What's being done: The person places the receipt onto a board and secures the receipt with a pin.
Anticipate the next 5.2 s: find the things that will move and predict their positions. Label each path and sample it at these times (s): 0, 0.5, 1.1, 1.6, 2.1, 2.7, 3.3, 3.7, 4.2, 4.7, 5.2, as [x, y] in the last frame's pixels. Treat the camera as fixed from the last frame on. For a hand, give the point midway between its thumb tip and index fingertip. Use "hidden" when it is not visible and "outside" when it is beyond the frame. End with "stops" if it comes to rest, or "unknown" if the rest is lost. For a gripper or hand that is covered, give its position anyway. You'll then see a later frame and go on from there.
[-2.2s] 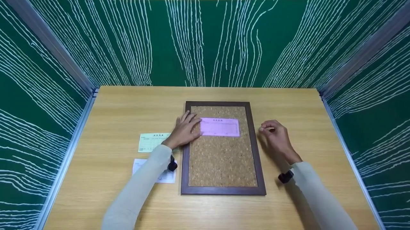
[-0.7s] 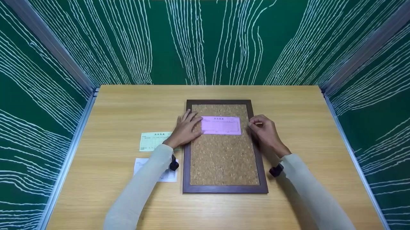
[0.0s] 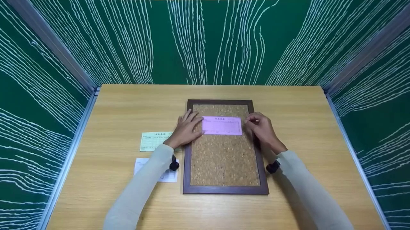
green push pin: [245, 122] [241, 122] [234, 120] [229, 120] [225, 120] [225, 119] [222, 118] stops
right hand: [254, 120] [249, 120] [243, 119] [238, 119] [234, 118] [235, 116] [233, 114] stops

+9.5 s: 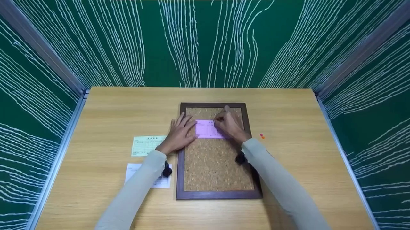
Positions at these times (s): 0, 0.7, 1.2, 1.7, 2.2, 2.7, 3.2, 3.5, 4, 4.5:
right hand: [223, 120] [224, 120] [226, 118] [232, 118] [237, 119] [245, 118] [249, 119] [251, 121] stops

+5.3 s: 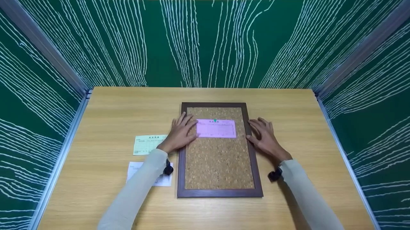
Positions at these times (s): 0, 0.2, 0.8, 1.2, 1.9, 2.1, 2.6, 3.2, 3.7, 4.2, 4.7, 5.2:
left hand: [206, 126] [206, 126] [207, 126] [206, 126] [194, 122] [191, 122] [183, 125] [174, 129] [166, 131] [161, 132] [155, 135] [148, 136]

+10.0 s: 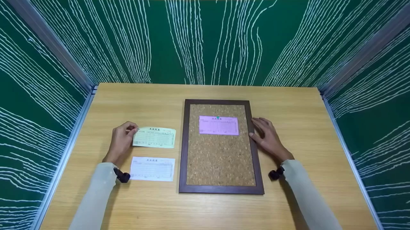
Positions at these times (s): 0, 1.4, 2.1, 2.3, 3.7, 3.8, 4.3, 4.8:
light green receipt: [154, 137] [155, 136] [156, 135] [156, 135] [157, 133] [157, 133] [158, 133] [161, 133]
left hand: [146, 127] [146, 125] [146, 124] [146, 124] [147, 123] [147, 123] [149, 122] [152, 121]

